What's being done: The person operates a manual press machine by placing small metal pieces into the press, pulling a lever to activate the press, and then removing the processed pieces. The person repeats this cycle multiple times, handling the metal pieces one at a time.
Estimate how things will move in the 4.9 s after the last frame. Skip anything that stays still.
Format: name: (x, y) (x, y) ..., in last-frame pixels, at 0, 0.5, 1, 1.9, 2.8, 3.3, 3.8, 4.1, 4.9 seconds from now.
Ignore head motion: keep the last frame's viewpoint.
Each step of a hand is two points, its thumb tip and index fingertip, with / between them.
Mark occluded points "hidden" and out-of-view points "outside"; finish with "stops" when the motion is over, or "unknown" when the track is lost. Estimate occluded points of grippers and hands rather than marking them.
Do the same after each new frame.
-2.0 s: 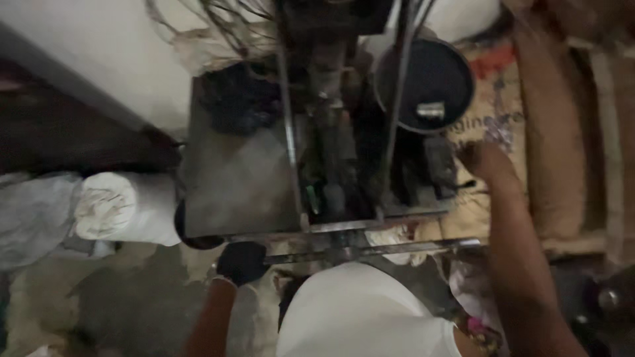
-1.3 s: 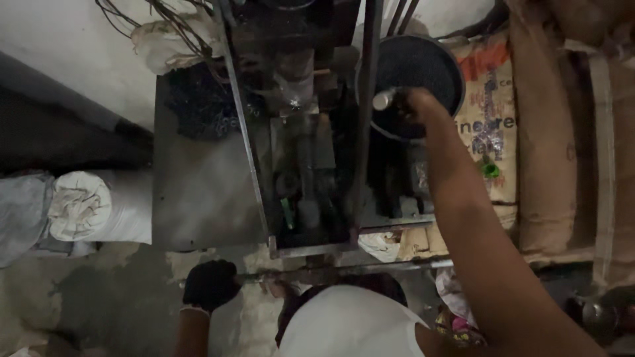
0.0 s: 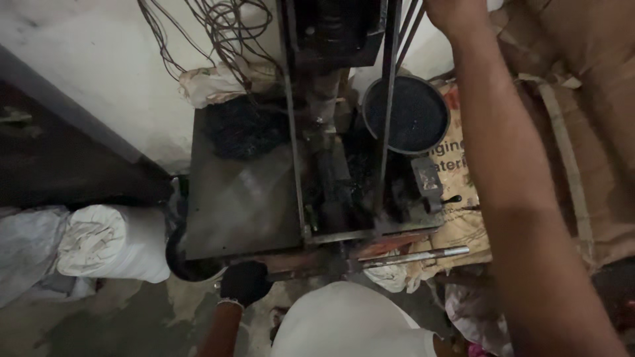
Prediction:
black-knobbed control lever: (452, 199) (452, 199) (452, 199) (452, 199) (452, 199) (452, 199) hidden hidden (438, 158)

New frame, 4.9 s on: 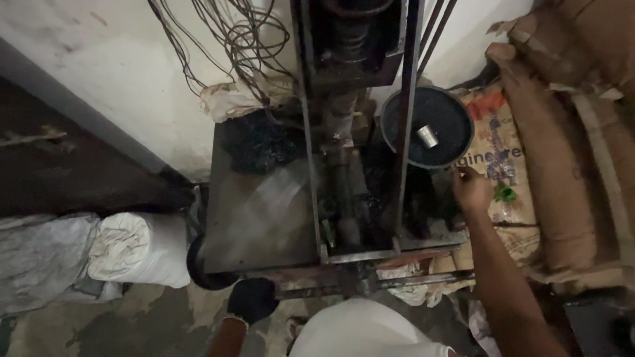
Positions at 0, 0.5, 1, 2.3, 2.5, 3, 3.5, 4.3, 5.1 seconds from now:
long steel clamp handle bar: (359, 286) (359, 291) (367, 288) (370, 290) (370, 294) (367, 302) (372, 288) (387, 300) (376, 297)
black-knobbed control lever: (462, 175) (462, 174) (462, 176) (472, 224) (474, 224) stops
left hand: (276, 300)/(267, 297) (274, 303)/(264, 300) (274, 300)/(267, 293) (271, 298)/(264, 296) (270, 296)/(262, 297) (268, 301)/(262, 298) (270, 301)/(263, 299) (294, 302)/(289, 303) (253, 265)/(258, 260)
right hand: (455, 169)/(460, 168) (454, 166)/(460, 168) (450, 167)/(459, 168) (475, 217)/(471, 213) (438, 180)/(438, 176) (362, 148)/(363, 142) (467, 172)/(469, 161) (463, 293)/(473, 287) (314, 295)/(318, 289)

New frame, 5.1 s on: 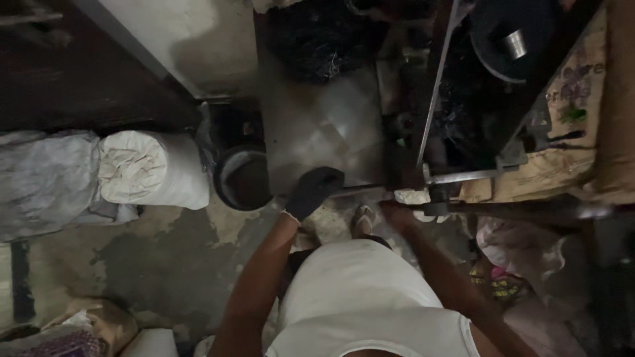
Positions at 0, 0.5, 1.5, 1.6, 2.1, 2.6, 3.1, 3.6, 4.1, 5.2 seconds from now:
long steel clamp handle bar: (439, 209) (462, 206) (454, 205) stops
steel mold half with guide pins: hidden hidden hidden hidden (376, 80) (333, 145) (351, 121) (356, 131) (330, 145) (318, 157)
steel mold half with cavities: hidden hidden hidden hidden (382, 83) (340, 150) (357, 130) (363, 151) (348, 147) (348, 147)
black molded ring cluster: hidden hidden hidden hidden hidden hidden hidden hidden (351, 138) (348, 124)
thin metal picking tool: hidden hidden (422, 57) (423, 52) (455, 113) (455, 135) (456, 132) (455, 124) (450, 128) hidden
left hand: (338, 182)/(340, 177) (341, 184)/(342, 182) (400, 55)/(390, 49) (401, 56)/(391, 49) (380, 97)/(359, 84) (342, 164)/(322, 131) (364, 138)/(350, 102) (365, 158)/(373, 116) (343, 168)/(333, 124) (326, 182)/(298, 138)
right hand: (380, 210)/(381, 204) outside/(618, 182) (430, 53)/(426, 58) (427, 55)/(423, 56) (456, 124)/(457, 113) (459, 142)/(462, 134) (460, 137)/(463, 133) (460, 135)/(464, 130) (448, 146)/(453, 144) (367, 134)/(364, 130)

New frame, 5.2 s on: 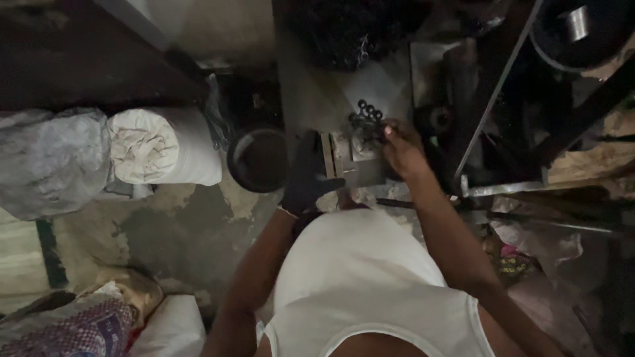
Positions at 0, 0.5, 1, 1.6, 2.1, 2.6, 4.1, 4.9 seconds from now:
steel mold half with guide pins: (335, 156) (335, 157) (341, 156) (336, 153) (357, 150) (341, 142) (427, 31) (443, 26)
steel mold half with cavities: (365, 145) (365, 145) (369, 140) (353, 153) (362, 155) (348, 152) (431, 31) (442, 26)
black molded ring cluster: (367, 118) (379, 53) (380, 70) (383, 95) (378, 99) (373, 54) hidden hidden
left hand: (343, 183)/(314, 134) (342, 185)/(328, 143) (347, 179)/(335, 142) (344, 177)/(337, 138) (352, 163)/(348, 131) (304, 196)/(288, 175) (424, 61)/(407, 49) (434, 44)/(415, 43)
right hand: (388, 128)/(383, 122) (389, 44)/(397, 30) (383, 166)/(375, 127) (362, 180)/(350, 135) (375, 120)/(382, 108) (379, 75)/(387, 70) (490, 138)/(496, 128) (497, 132)/(504, 127)

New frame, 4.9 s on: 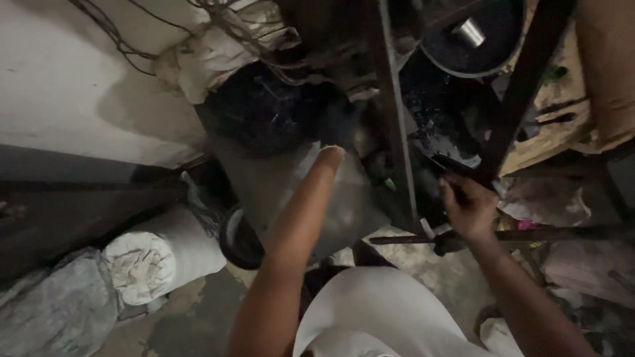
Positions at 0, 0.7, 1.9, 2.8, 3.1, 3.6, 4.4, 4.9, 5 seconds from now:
long steel clamp handle bar: (451, 238) (473, 239) (449, 219) (423, 235) (438, 224) (420, 217) (424, 220) (434, 222) (434, 222)
black-knobbed control lever: (560, 119) (560, 119) (560, 119) (560, 119) (560, 119) (560, 119) (526, 70) stops
steel mold half with guide pins: (361, 93) (387, 95) stops
thin metal picking tool: (439, 166) (555, 229) hidden (538, 168) (558, 146) hidden hidden hidden hidden
left hand: (363, 104)/(348, 104) (336, 189)/(330, 175) (389, 270)/(381, 238) (349, 290)/(333, 289) (377, 287)/(357, 286) (357, 265)/(353, 262) (377, 264)/(364, 264) (383, 266)/(369, 266) (383, 267)/(367, 269)
right hand: (443, 181)/(447, 174) (562, 245)/(568, 236) outside/(627, 188) (567, 153)/(541, 153) (577, 136)/(547, 134) (592, 120)/(589, 111) (519, 71)/(514, 61) (524, 71)/(518, 62) (524, 71)/(519, 62)

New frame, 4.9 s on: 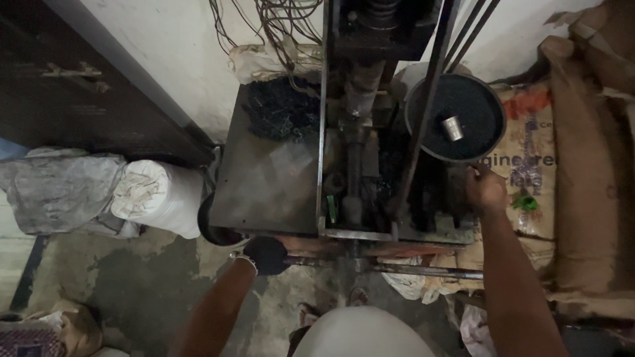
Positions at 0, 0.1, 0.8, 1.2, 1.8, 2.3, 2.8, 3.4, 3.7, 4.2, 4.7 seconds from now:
black-knobbed control lever: (476, 174) (476, 174) (477, 173) (477, 172) (481, 176) (479, 176) (485, 179) (481, 187) (486, 213) (484, 232) (487, 233)
left hand: (288, 263)/(279, 259) (287, 264)/(276, 260) (283, 263)/(275, 262) (287, 266)/(273, 263) (286, 265)/(272, 264) (291, 263)/(271, 263) (293, 267)/(278, 262) (284, 264)/(275, 262) (288, 259)/(279, 257) (285, 265)/(277, 259) (273, 263)/(264, 255)
right hand: (471, 171)/(473, 165) (471, 170)/(473, 165) (471, 168)/(473, 163) (471, 168)/(474, 163) (473, 168)/(477, 163) (472, 169)/(477, 163) (481, 168)/(481, 167) (489, 160)/(489, 154) (481, 178)/(487, 173) (490, 223)/(486, 215) (494, 227)/(497, 223)

